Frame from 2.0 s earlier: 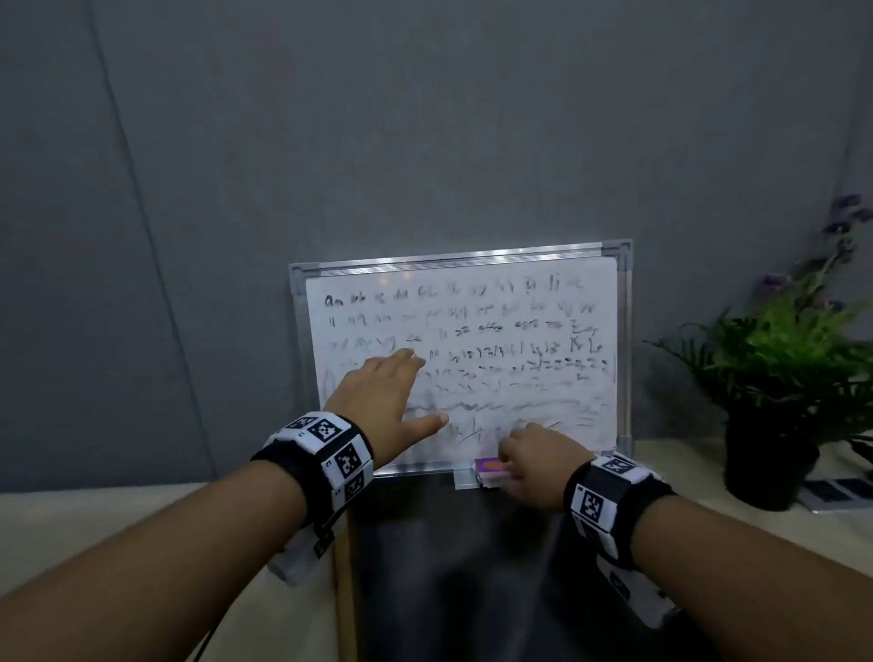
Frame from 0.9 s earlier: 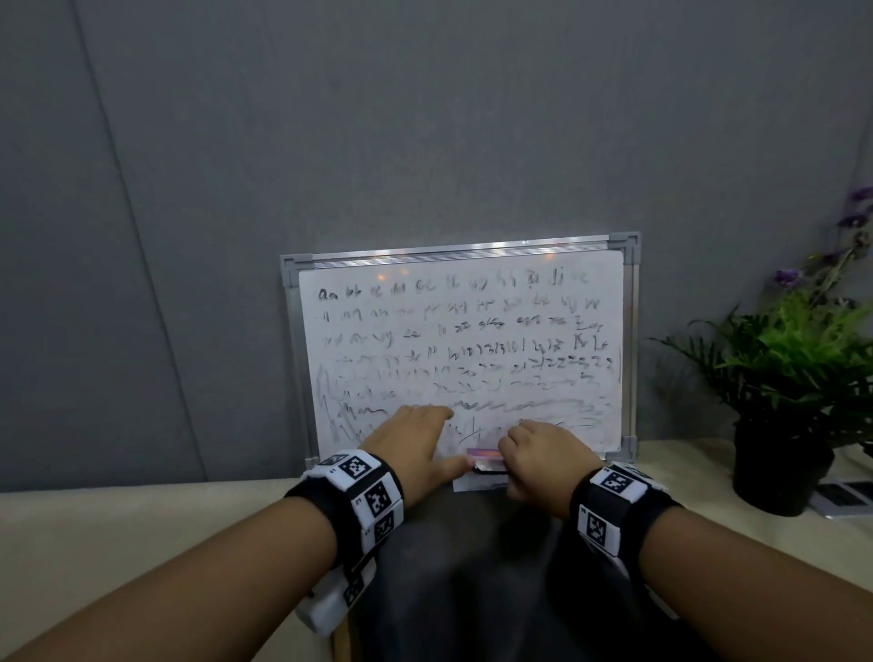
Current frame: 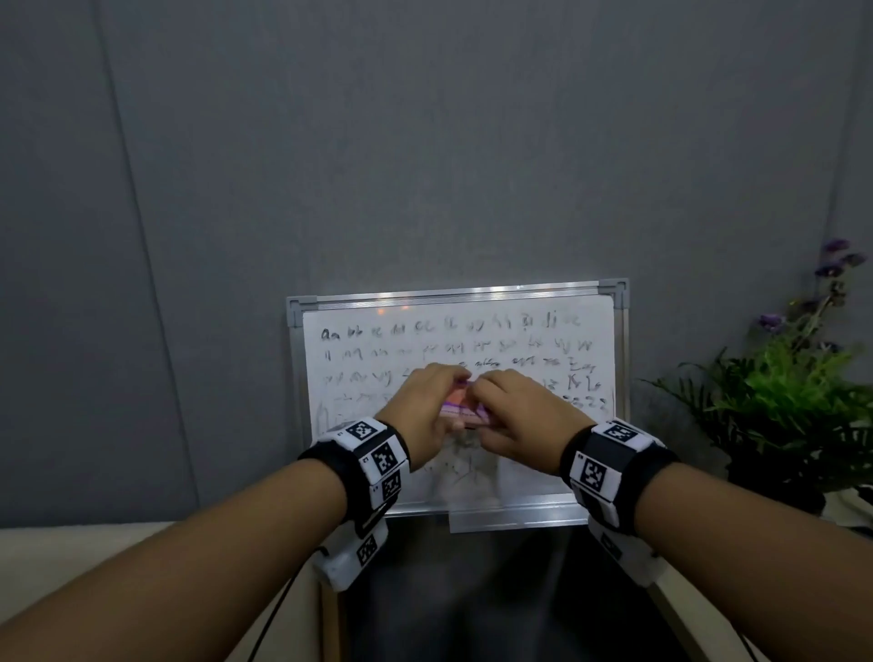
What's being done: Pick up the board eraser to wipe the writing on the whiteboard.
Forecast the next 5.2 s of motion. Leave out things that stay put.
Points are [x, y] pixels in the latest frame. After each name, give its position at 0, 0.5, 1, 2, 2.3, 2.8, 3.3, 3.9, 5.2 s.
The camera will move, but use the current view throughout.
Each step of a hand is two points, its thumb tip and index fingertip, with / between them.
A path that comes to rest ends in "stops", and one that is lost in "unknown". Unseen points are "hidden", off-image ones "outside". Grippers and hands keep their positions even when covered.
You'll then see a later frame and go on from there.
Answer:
purple and orange board eraser: [464, 405] [491, 336] [488, 341] [494, 345] [489, 347] [510, 339] [522, 337] [524, 338] [549, 341]
left hand: [460, 414]/[467, 366] [449, 344]/[416, 287] [451, 340]/[419, 282] [442, 347]/[425, 283] [445, 350]/[425, 283] [447, 355]/[425, 285] [446, 358]/[427, 286] stops
right hand: [478, 431]/[476, 405] [498, 371]/[499, 335] [495, 379]/[495, 343] [501, 383]/[501, 346] [495, 385]/[496, 348] [513, 373]/[517, 342] [524, 371]/[530, 340] [522, 370]/[530, 338] [544, 369]/[555, 336]

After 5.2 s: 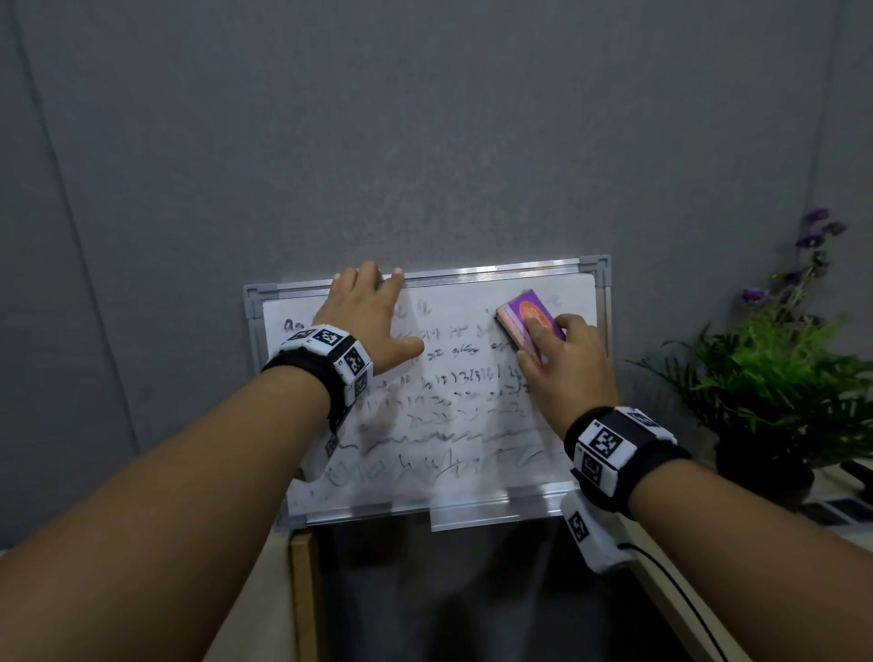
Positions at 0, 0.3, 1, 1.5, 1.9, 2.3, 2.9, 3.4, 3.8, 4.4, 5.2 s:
purple and orange board eraser: [529, 322] [545, 314] [560, 324] [551, 322] [526, 323] [503, 331] [477, 326] [459, 327] [448, 320] [429, 329] [437, 322]
left hand: [419, 339]/[400, 274] [419, 339]/[400, 273] [419, 339]/[399, 271] [416, 341]/[397, 269] [402, 330]/[369, 267] [381, 333]/[346, 263] [374, 337]/[350, 266] [375, 340]/[351, 268] [374, 340]/[351, 270] [373, 336]/[351, 267] [333, 340]/[303, 271]
right hand: [525, 352]/[535, 317] [540, 341]/[550, 309] [552, 351]/[564, 319] [541, 349]/[556, 315] [520, 355]/[531, 318] [499, 367]/[506, 333] [475, 365]/[483, 329] [460, 368]/[466, 329] [448, 357]/[454, 323] [437, 369]/[438, 335] [439, 363]/[443, 329]

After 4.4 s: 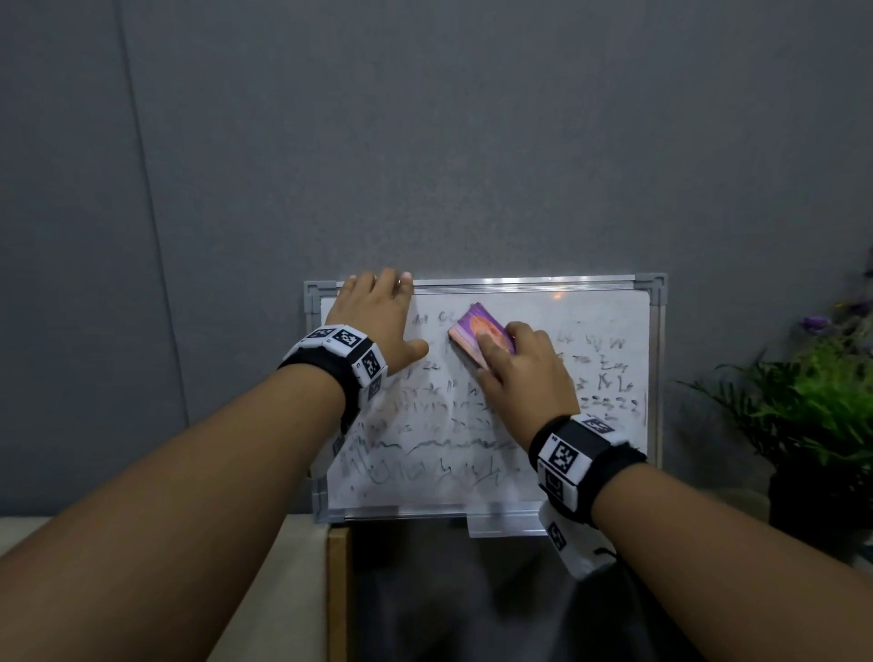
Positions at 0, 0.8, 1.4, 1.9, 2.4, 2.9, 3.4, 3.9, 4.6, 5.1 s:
purple and orange board eraser: [482, 336] [489, 330] [473, 341] [470, 341] [463, 338] [457, 333] [443, 333] [427, 324] [392, 349] [387, 340]
left hand: [426, 339]/[408, 270] [386, 340]/[362, 272] [367, 327]/[361, 270] [371, 328]/[361, 271] [350, 341]/[361, 272] [344, 342]/[361, 271] [331, 343]/[337, 270] stops
right hand: [487, 376]/[490, 342] [489, 370]/[495, 337] [479, 380]/[482, 346] [477, 379]/[479, 346] [471, 377]/[472, 343] [462, 370]/[465, 337] [448, 373]/[450, 339] [435, 362]/[435, 327] [402, 384]/[401, 350] [395, 372]/[394, 342]

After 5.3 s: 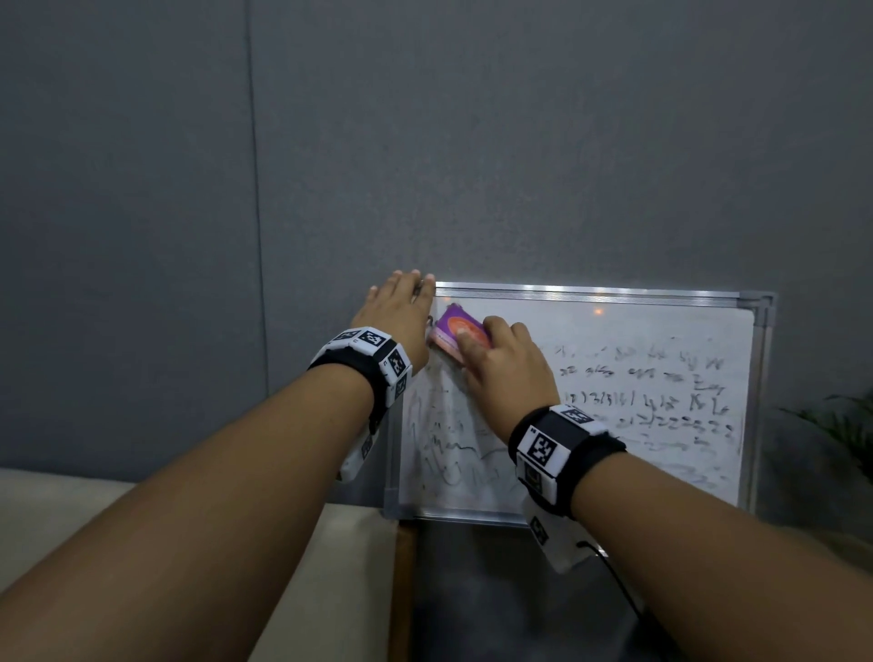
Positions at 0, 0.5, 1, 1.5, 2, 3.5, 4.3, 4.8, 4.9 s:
purple and orange board eraser: [462, 334] [448, 343] [442, 348] [446, 361] [473, 368] [519, 355] [560, 364] [580, 361] [571, 357]
left hand: [418, 337]/[428, 269] [434, 344]/[428, 270] [429, 343]/[428, 271] [421, 341]/[427, 272] [407, 341]/[428, 272] [412, 343]/[430, 272] [485, 340]/[514, 276] [493, 336]/[515, 275] [494, 333]/[515, 275]
right hand: [470, 373]/[468, 338] [459, 377]/[452, 349] [455, 377]/[447, 356] [461, 393]/[452, 371] [493, 405]/[480, 371] [526, 399]/[526, 361] [569, 407]/[568, 370] [583, 402]/[586, 366] [574, 398]/[577, 361]

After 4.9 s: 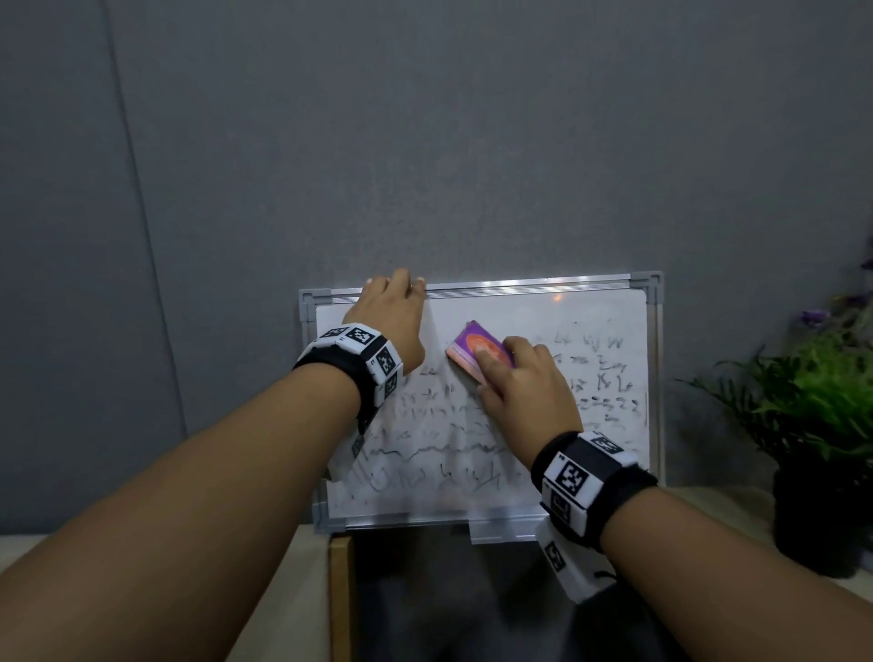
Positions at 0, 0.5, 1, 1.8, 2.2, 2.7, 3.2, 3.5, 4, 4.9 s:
purple and orange board eraser: [479, 352] [476, 361] [514, 357] [545, 349] [562, 344] [575, 341] [581, 343] [598, 339] [614, 338] [636, 361]
left hand: [401, 336]/[419, 276] [407, 342]/[421, 276] [410, 347]/[424, 275] [410, 344]/[425, 277] [411, 338]/[425, 277] stops
right hand: [485, 391]/[486, 356] [483, 399]/[482, 363] [519, 392]/[521, 361] [545, 380]/[549, 348] [560, 376]/[566, 346] [572, 371]/[578, 340] [580, 372]/[585, 341] [597, 368]/[604, 337] [611, 364]/[619, 335] [630, 385]/[640, 354]

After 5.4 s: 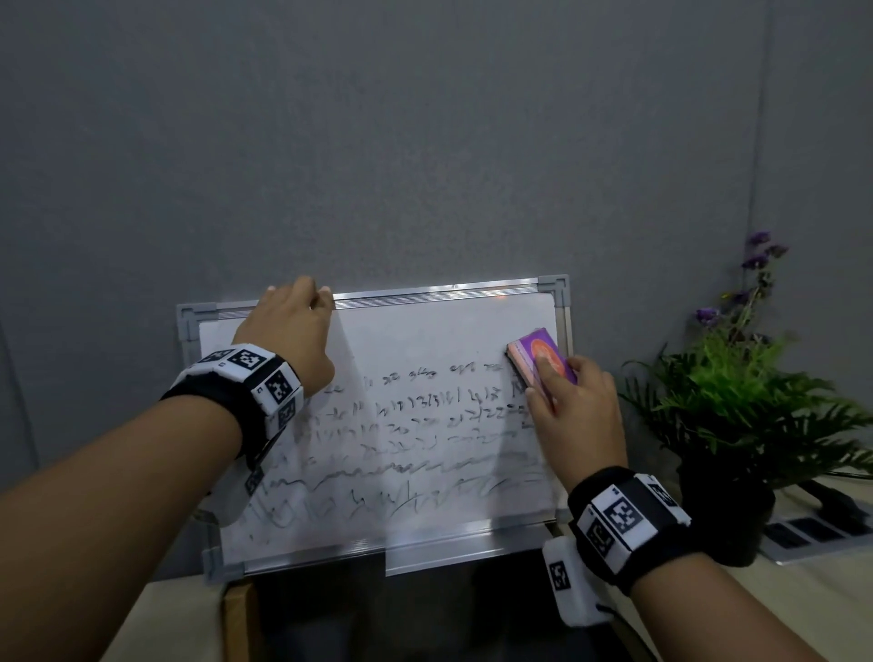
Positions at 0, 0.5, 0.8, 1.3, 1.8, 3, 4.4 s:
purple and orange board eraser: [542, 362] [537, 371] [532, 376] [532, 378] [535, 376] [542, 402] [542, 404]
right hand: [534, 388]/[544, 355] [529, 398]/[538, 363] [525, 404]/[534, 369] [526, 410]/[535, 381] [527, 406]/[535, 377] [531, 427]/[544, 404] [526, 426]/[541, 402]

